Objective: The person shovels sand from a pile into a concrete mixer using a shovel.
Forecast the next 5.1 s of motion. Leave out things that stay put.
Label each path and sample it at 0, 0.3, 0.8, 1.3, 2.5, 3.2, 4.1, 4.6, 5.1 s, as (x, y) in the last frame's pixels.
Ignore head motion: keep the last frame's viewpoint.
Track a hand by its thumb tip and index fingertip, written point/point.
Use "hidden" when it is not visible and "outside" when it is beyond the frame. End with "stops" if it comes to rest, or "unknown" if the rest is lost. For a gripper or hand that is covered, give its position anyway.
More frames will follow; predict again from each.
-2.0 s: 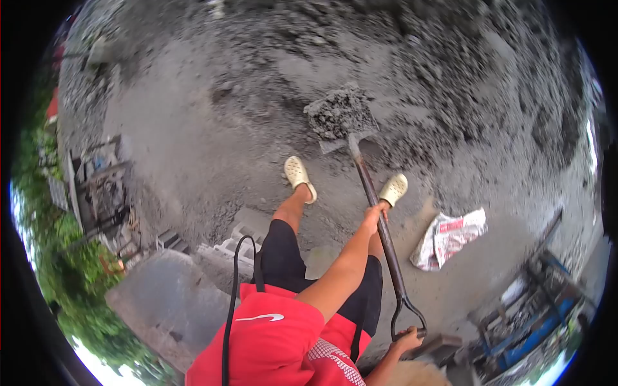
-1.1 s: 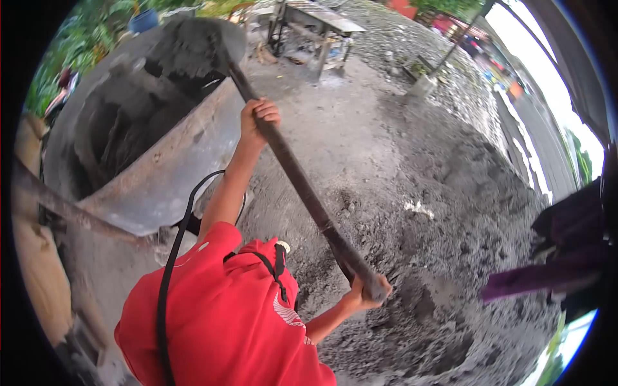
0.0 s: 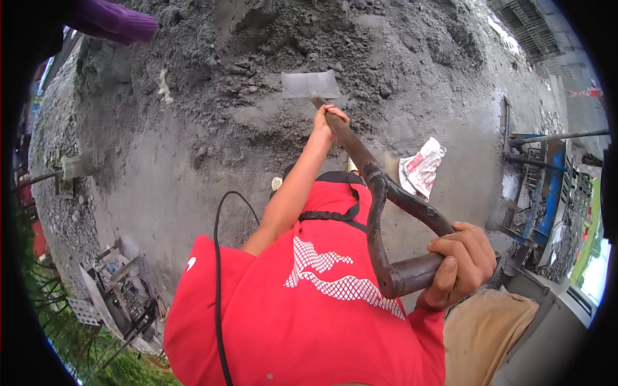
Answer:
metal shovel with D-shaped handle: (350, 143) (318, 86) (281, 85) (285, 49) (328, 110) (376, 134) (367, 105) (343, 152) (313, 137)
left hand: (329, 104)/(327, 111) (292, 95)/(297, 103) (266, 94)/(265, 87) (272, 44)/(273, 40) (324, 159)/(322, 166) (372, 133)/(372, 136) (354, 137)/(355, 128) (318, 167)/(319, 161) (299, 147)/(301, 144)
right hand: (442, 254)/(439, 247) (335, 96)/(340, 102) (281, 97)/(286, 105) (288, 46)/(293, 55) (335, 175)/(341, 177) (428, 186)/(428, 189) (373, 151)/(375, 150) (351, 186)/(344, 170) (327, 163)/(322, 153)

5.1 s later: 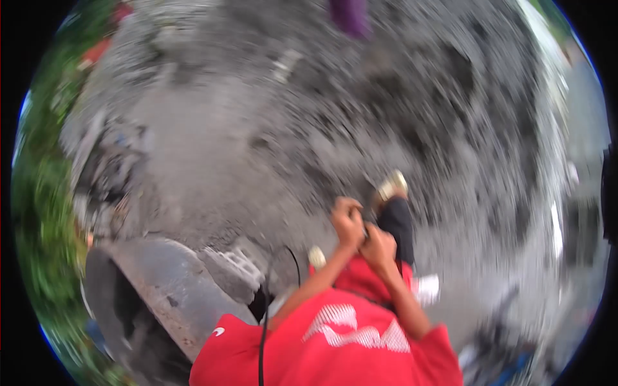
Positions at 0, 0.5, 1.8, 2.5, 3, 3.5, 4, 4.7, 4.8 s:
metal shovel with D-shaped handle: (368, 210) (354, 196) (343, 216) (347, 213) (346, 210) (342, 219) (339, 221) (395, 248) (395, 253)
left hand: (352, 208)/(357, 207) (333, 184)/(334, 180) (332, 206)/(332, 204) (331, 204)/(330, 203) (331, 201)/(326, 195) (329, 209)/(326, 203) (318, 225)/(315, 225) (380, 255)/(378, 254) (392, 249)/(389, 250)
right hand: (361, 236)/(364, 227) (336, 213)/(341, 201) (333, 230)/(338, 223) (331, 231)/(338, 221) (329, 229)/(337, 220) (325, 236)/(332, 226) (312, 252)/(320, 245) (395, 315)/(396, 310) (394, 326)/(395, 320)

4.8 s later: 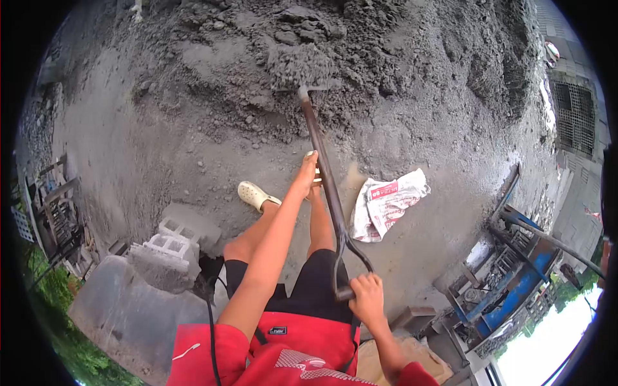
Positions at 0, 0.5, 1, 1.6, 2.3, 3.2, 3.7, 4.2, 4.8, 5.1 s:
metal shovel with D-shaped handle: (323, 164) (356, 183) (330, 183) (80, 188) (60, 319) hidden (179, 4) (151, 55) (77, 208) (46, 222)
left hand: (321, 157)/(320, 158) (354, 164)/(353, 168) (337, 168)/(336, 174) (65, 182)/(69, 188) unknown
right hand: (357, 296)/(354, 287) (405, 293)/(420, 293) (385, 293)/(384, 296) (295, 148)/(296, 140) unknown

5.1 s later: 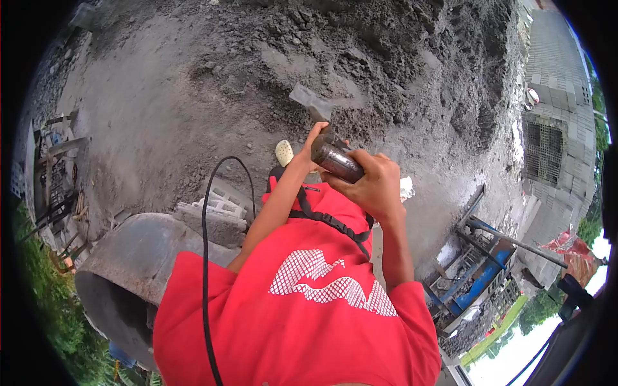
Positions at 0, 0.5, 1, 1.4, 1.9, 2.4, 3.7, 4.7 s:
metal shovel with D-shaped handle: (322, 125) (296, 106) (310, 87) (332, 86) (320, 113) (317, 110) (346, 127) (373, 170)
left hand: (326, 122)/(340, 136) (282, 92)/(282, 86) (293, 82)/(292, 68) (316, 98)/(318, 88) (305, 133)/(303, 126) (297, 127)/(294, 124) (361, 180)/(353, 179) (372, 161)/(373, 164)
right hand: (328, 177)/(346, 158) (294, 139)/(307, 126) (306, 120)/(317, 111) (327, 125)/(333, 119) (312, 154)/(315, 151) (301, 153)/(308, 152) (364, 193)/(365, 192) (407, 232)/(407, 236)

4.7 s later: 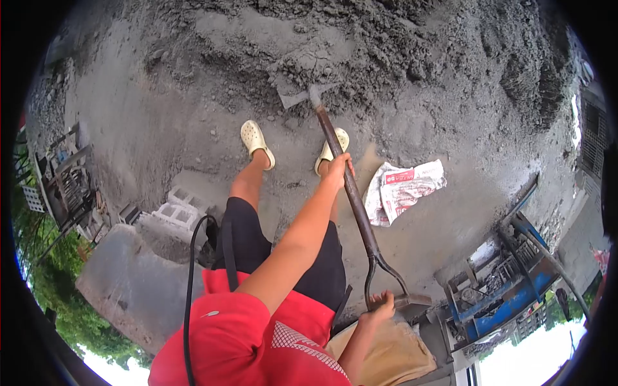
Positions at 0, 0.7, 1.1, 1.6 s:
metal shovel with D-shaped handle: (345, 174) (170, 143) (74, 322) (86, 306)
left hand: (351, 154)/(350, 159) (164, 132)/(168, 134) (73, 339)/(76, 338) (80, 310)/(84, 311)
right hand: (386, 291)/(388, 293) (330, 180)/(329, 184) (80, 268)/(77, 262) (103, 248)/(111, 243)

